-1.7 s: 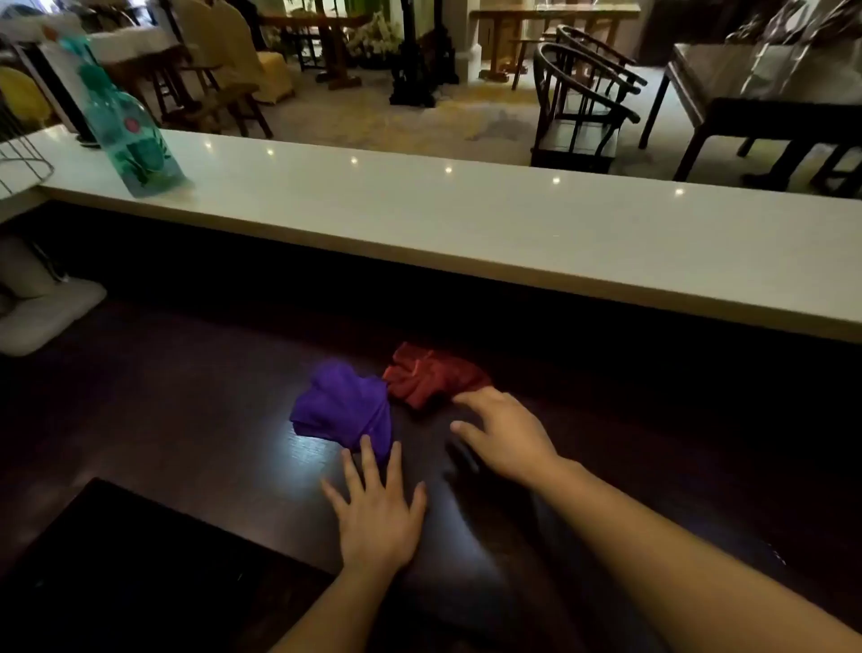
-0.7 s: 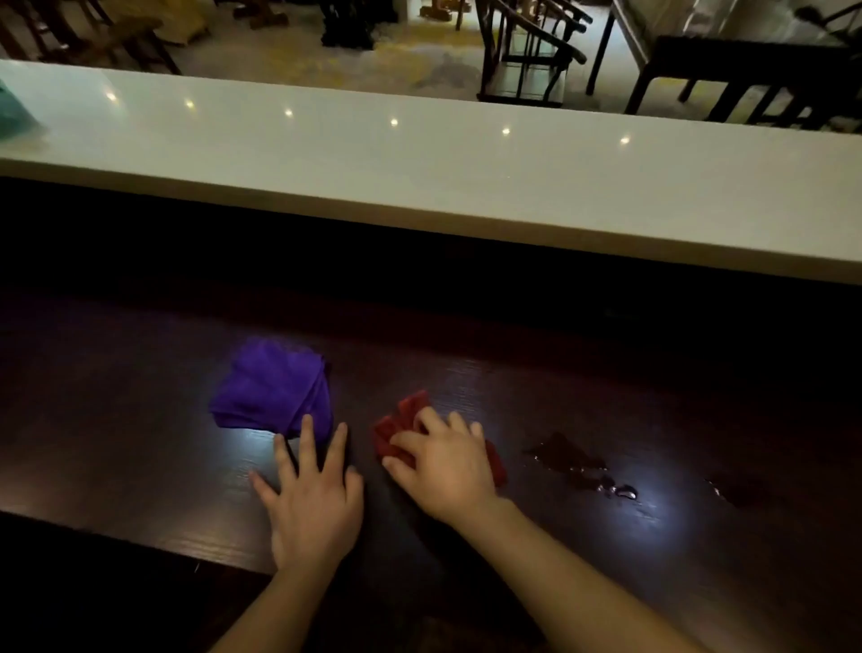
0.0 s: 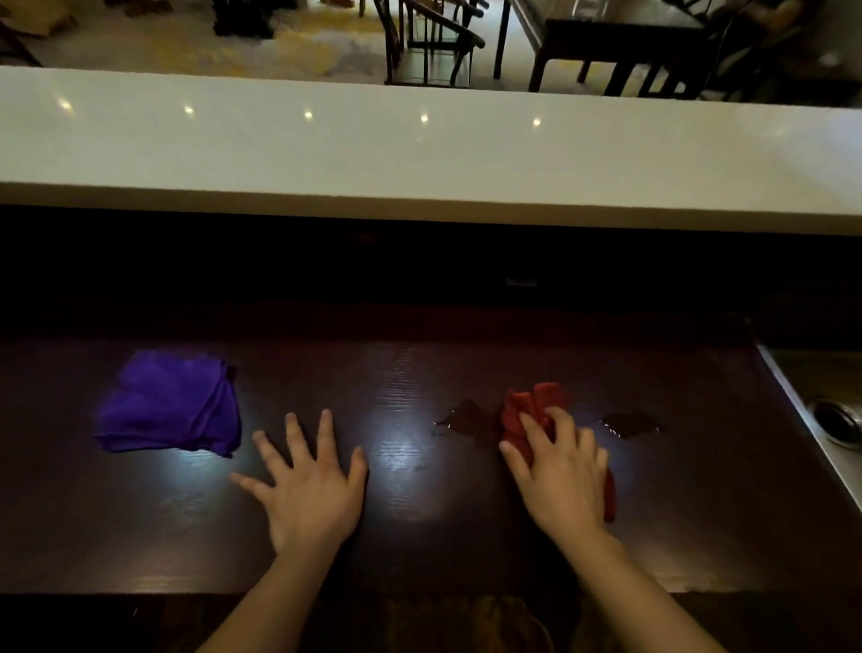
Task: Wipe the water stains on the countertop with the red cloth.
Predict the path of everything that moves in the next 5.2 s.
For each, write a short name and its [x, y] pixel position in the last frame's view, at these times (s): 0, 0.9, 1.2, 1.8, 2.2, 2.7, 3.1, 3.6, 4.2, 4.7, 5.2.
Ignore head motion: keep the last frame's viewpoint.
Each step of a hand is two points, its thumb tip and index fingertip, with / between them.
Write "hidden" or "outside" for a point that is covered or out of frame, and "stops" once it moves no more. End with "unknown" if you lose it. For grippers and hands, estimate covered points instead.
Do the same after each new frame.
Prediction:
red cloth: [550, 438] [524, 426] [526, 390] [531, 418] [529, 407] [477, 402] [435, 420] [460, 358] [507, 378] [525, 394] [544, 440]
right hand: [505, 445]/[526, 418] [496, 435]/[510, 409] [496, 392]/[510, 365] [491, 423]/[518, 390] [494, 412]/[522, 381] [457, 425]/[469, 386] [406, 457]/[415, 407] [421, 369]/[439, 341] [472, 380]/[491, 357] [500, 411]/[512, 389] [524, 465]/[537, 447]

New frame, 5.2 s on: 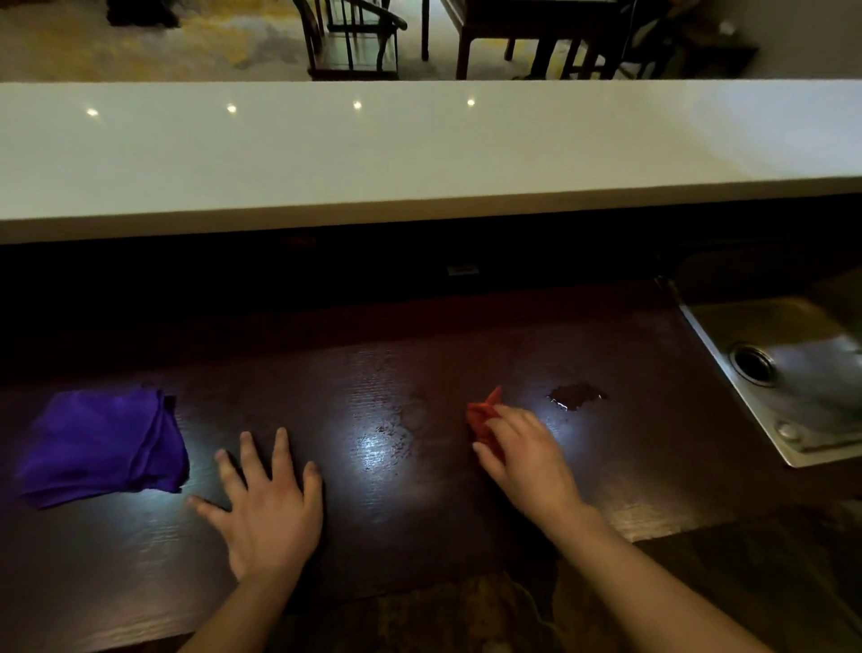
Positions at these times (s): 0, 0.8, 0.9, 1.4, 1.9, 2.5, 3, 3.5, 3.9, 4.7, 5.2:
red cloth: [496, 424] [568, 405] [545, 418] [571, 367] [617, 339] [571, 363] [510, 386] [561, 381] [569, 372] [548, 384] [539, 385]
left hand: [310, 470]/[281, 440] [428, 434]/[391, 402] [427, 435]/[390, 402] [426, 433]/[391, 402] [426, 433]/[393, 403] [422, 433]/[391, 405] [422, 433]/[391, 406] [419, 435]/[390, 405] [419, 434]/[392, 404] [421, 429]/[392, 398] [376, 439]/[347, 401]
right hand: [480, 450]/[491, 430] [538, 419]/[546, 395] [532, 448]/[533, 421] [550, 382]/[559, 363] [601, 346]/[609, 340] [554, 386]/[558, 364] [504, 397]/[503, 388] [561, 353]/[574, 328] [546, 402]/[536, 366] [503, 399]/[511, 360] [498, 388]/[503, 355]

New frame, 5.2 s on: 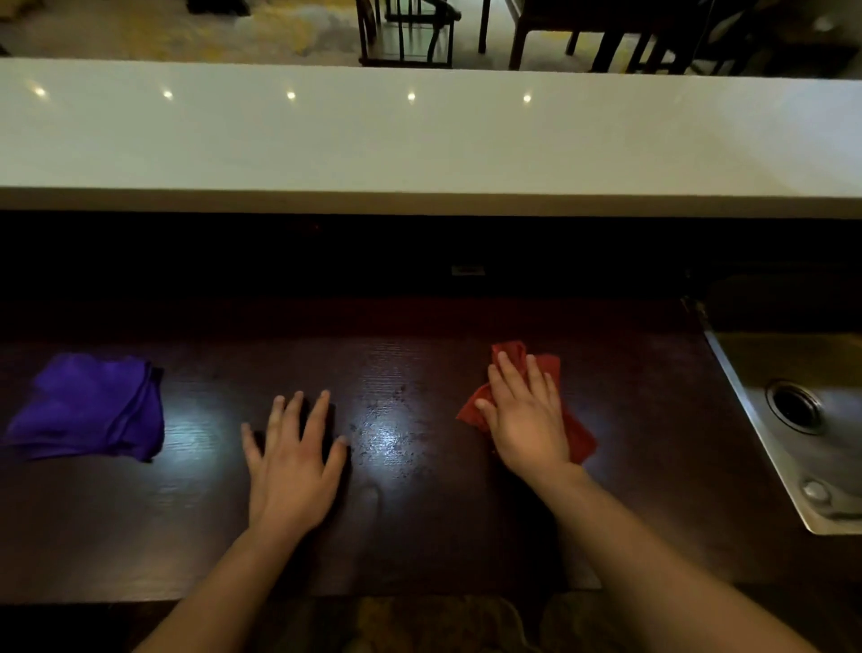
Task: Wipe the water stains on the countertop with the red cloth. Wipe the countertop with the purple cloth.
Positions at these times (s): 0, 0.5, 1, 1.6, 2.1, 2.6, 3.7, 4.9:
red cloth: [525, 401] [441, 371] [436, 367] [400, 392] [374, 434] [452, 433] [257, 381] [212, 346]
left hand: [340, 437]/[321, 394] [320, 441]/[303, 404] [310, 443]/[303, 408] [289, 445]/[290, 422] [287, 445]/[287, 427] [296, 444]/[289, 431] [180, 496]/[189, 455] [180, 507]/[185, 463]
right hand: [480, 400]/[493, 365] [401, 369]/[401, 343] [389, 369]/[405, 334] [365, 412]/[365, 367] [345, 468]/[332, 430] [411, 445]/[418, 405] [263, 395]/[233, 379] [79, 433]/[62, 404]

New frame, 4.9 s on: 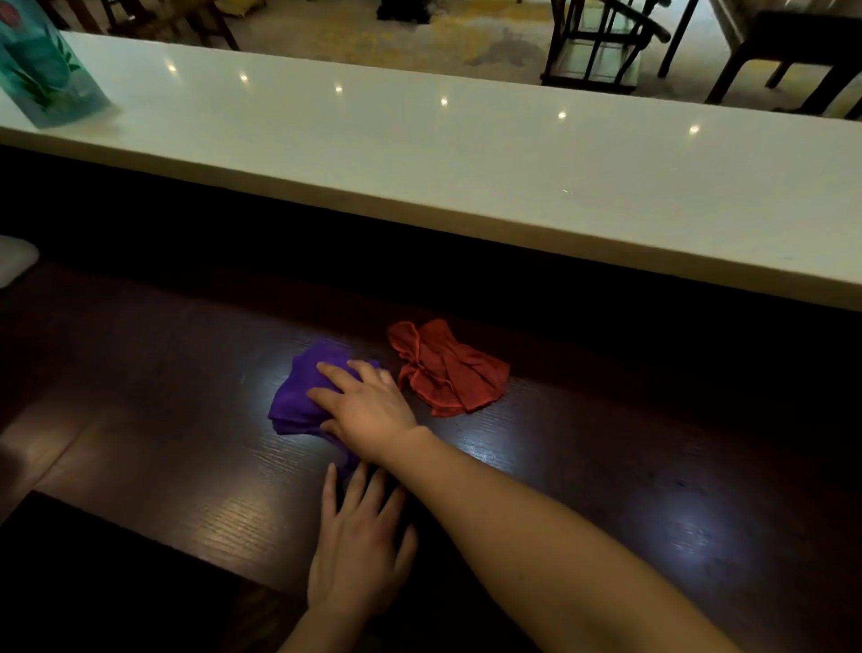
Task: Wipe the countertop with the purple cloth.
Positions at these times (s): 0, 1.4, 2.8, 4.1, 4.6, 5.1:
purple cloth: [323, 394] [582, 600] [676, 432] [588, 399] [803, 556] [780, 593]
left hand: [407, 533]/[408, 483] [501, 507]/[483, 452] [507, 507]/[490, 453] [506, 509]/[491, 456] [506, 508]/[492, 454] [673, 561]/[648, 490]
right hand: [325, 424]/[314, 391] outside/[575, 644] [651, 454]/[660, 416] [582, 422]/[575, 385] [809, 605]/[801, 547] [793, 651]/[786, 587]

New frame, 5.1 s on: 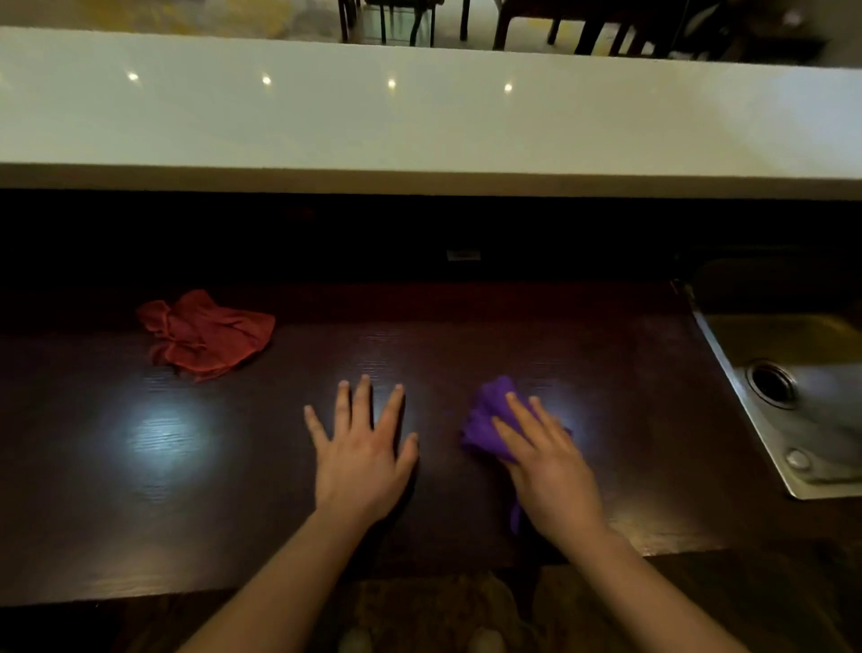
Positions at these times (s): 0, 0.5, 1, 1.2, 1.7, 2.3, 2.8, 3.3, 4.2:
purple cloth: [505, 431] [507, 449] [583, 346] [476, 412] [558, 309] [502, 307] [575, 353] [483, 373] [455, 362]
left hand: [411, 433]/[395, 386] [424, 436]/[403, 390] [424, 439]/[404, 395] [422, 438]/[403, 394] [422, 440]/[404, 397] [422, 442]/[405, 397] [423, 440]/[398, 399] [414, 438]/[384, 385] [248, 470]/[225, 431]
right hand: [511, 467]/[501, 424] [505, 482]/[493, 438] [560, 356]/[568, 331] [461, 442]/[459, 402] [537, 316]/[547, 296] [481, 315]/[486, 293] [572, 378]/[564, 347] [493, 399]/[478, 364] [454, 391]/[447, 356]

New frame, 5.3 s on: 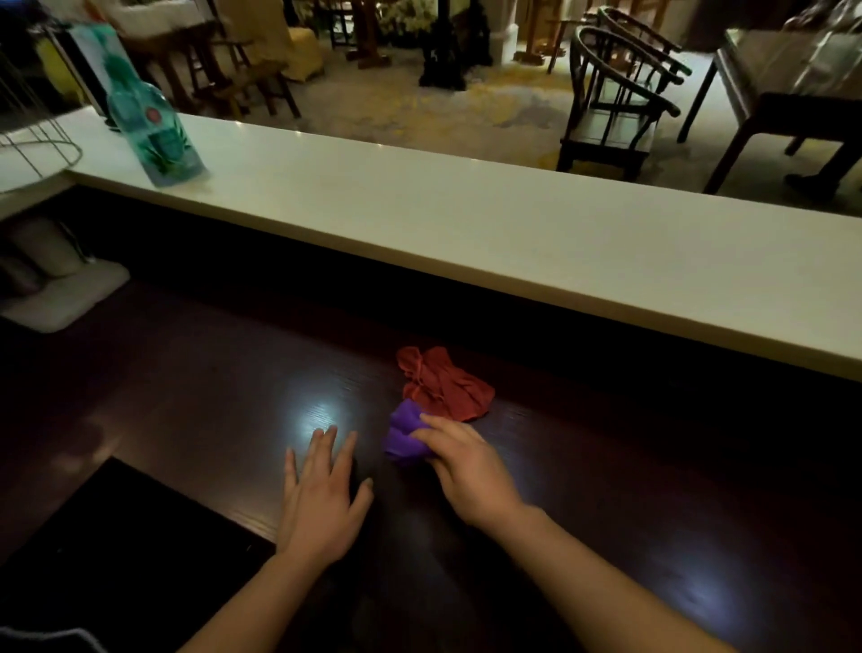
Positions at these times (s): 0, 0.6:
purple cloth: [420, 436] [380, 426]
left hand: [368, 479]/[351, 432] [326, 450]/[312, 416]
right hand: [431, 459]/[414, 433] [370, 452]/[352, 410]

